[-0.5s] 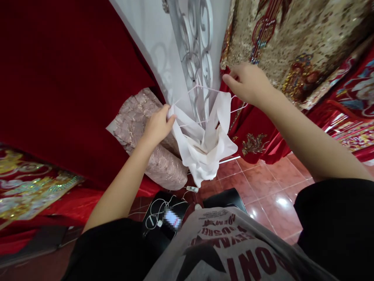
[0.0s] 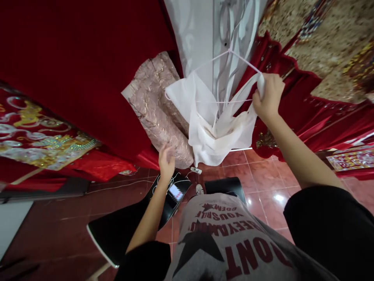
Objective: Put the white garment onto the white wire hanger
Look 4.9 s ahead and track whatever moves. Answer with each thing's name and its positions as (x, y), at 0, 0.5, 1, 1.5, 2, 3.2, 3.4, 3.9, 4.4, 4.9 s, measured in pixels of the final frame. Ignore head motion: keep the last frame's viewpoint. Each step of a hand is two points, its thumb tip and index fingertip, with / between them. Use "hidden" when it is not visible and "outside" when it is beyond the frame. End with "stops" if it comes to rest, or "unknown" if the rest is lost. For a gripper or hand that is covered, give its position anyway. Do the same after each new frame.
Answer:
white garment: (212, 134) (216, 140) (219, 139) (219, 141) (206, 139) (218, 144) (219, 144) (227, 138) (222, 154) (209, 143)
white wire hanger: (222, 81) (224, 82) (231, 85) (227, 85) (219, 89) (210, 91) (212, 91) (220, 91) (228, 91) (230, 88)
left hand: (172, 155)/(173, 147) (196, 111)/(187, 99) (202, 108)/(190, 97) (194, 105)/(192, 106) (161, 103)/(166, 104) (176, 105)/(183, 115) (178, 107)/(184, 116) (180, 108)/(186, 117) (191, 112)/(196, 115) (169, 93)/(171, 94)
right hand: (252, 91)/(255, 79) (255, 91)/(261, 77) (222, 110)/(223, 112) (225, 106)/(225, 111) (222, 108)/(222, 113) (248, 91)/(256, 99) (257, 87)/(261, 98) (296, 82)/(299, 75) (225, 108)/(223, 114) (229, 109)/(228, 116)

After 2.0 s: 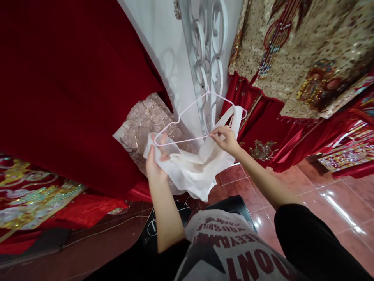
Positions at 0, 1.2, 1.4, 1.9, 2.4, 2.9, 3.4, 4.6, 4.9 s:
white garment: (198, 165) (210, 169) (210, 168) (217, 162) (215, 178) (201, 168) (200, 168) (225, 157) (225, 153)
white wire hanger: (203, 119) (196, 120) (198, 120) (205, 119) (211, 120) (213, 116) (214, 118) (213, 113) (213, 114)
left hand: (151, 139)/(156, 138) (164, 141)/(173, 147) (167, 143)/(174, 148) (169, 143)/(176, 148) (180, 143)/(185, 144) (158, 129)/(160, 131) (174, 132)/(176, 131) (182, 130)/(180, 123) (179, 129)/(178, 124)
right hand: (208, 134)/(210, 138) (229, 117)/(237, 122) (235, 113)/(241, 122) (265, 107)/(266, 102) (211, 134)/(211, 138) (215, 134)/(216, 139) (214, 134)/(215, 138) unknown

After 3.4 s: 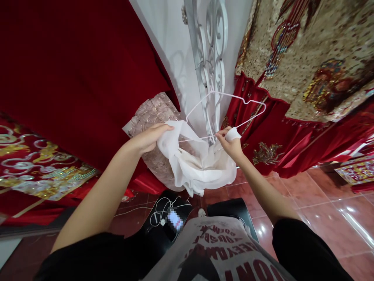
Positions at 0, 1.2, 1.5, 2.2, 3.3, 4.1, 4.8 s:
white garment: (199, 164) (224, 157) (224, 152) (223, 152) (218, 154) (207, 161) (214, 161)
white wire hanger: (215, 117) (215, 112) (215, 113) (216, 112) (218, 110) (213, 115) (201, 120)
left hand: (176, 128)/(178, 128) (184, 127)/(183, 120) (181, 126)/(181, 121) (185, 125)/(185, 119) (187, 130)/(185, 115) (159, 126)/(154, 120) (159, 135)/(176, 156)

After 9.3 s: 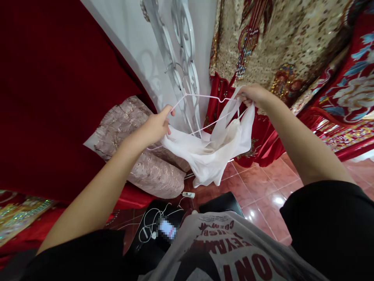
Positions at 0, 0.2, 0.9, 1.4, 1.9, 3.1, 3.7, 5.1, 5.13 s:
white garment: (212, 150) (213, 149) (205, 152) (199, 159) (196, 162) (196, 164) (201, 165) (184, 164) (185, 164)
white wire hanger: (196, 116) (196, 115) (197, 110) (195, 113) (190, 117) (185, 118) (191, 117) stops
left hand: (166, 123)/(165, 111) (171, 125)/(171, 113) (176, 148)/(167, 138) (174, 142)/(170, 137) (153, 136)/(153, 137) (143, 135)/(150, 148) (153, 136)/(158, 148) (162, 132)/(162, 124) (162, 132)/(161, 125)

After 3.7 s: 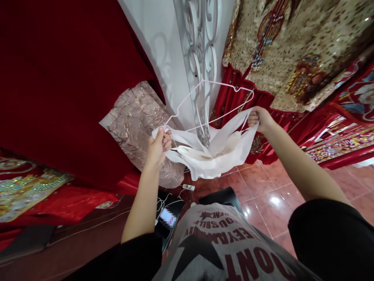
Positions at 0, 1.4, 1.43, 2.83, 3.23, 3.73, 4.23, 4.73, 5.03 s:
white garment: (210, 155) (194, 152) (194, 152) (216, 146) (211, 146) (209, 149) (194, 156) (198, 160) (202, 158)
white wire hanger: (205, 105) (205, 106) (205, 106) (206, 104) (203, 103) (202, 102) (199, 106) (186, 110) (187, 111)
left hand: (166, 122)/(169, 134) (176, 118)/(175, 111) (175, 118)/(174, 111) (177, 118)/(170, 121) (178, 118)/(171, 122) (191, 120)/(177, 101) (141, 123)/(134, 113) (167, 131)/(166, 126) (170, 121)/(167, 140)
right hand: (246, 106)/(255, 114) (207, 124)/(208, 128) (207, 124)/(208, 128) unknown

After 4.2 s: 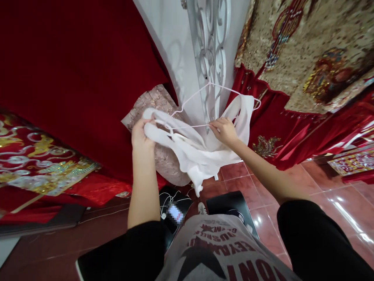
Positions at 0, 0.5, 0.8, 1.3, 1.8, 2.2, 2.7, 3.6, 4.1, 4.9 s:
white garment: (202, 155) (204, 158) (209, 156) (211, 158) (215, 156) (206, 157) (195, 159) (196, 154) (209, 155) (231, 143)
white wire hanger: (209, 106) (196, 110) (197, 111) (199, 111) (201, 109) (199, 108) (199, 108) (213, 108) (215, 106) (216, 106)
left hand: (155, 121)/(150, 112) (177, 129)/(177, 125) (180, 120)/(176, 137) (179, 121)/(177, 137) (180, 119)/(177, 134) (179, 131)/(175, 122) (150, 133)/(140, 119) (167, 117)/(176, 101) (192, 105)/(193, 108) (193, 106)/(194, 111)
right hand: (209, 125)/(208, 127) (198, 130)/(196, 132) (224, 117)/(229, 106) (233, 102)/(235, 105) (241, 118)/(245, 113) (223, 122)/(219, 107) (222, 126)/(220, 124) (223, 132)/(219, 130) (241, 135)/(235, 129) (264, 82)/(265, 87)

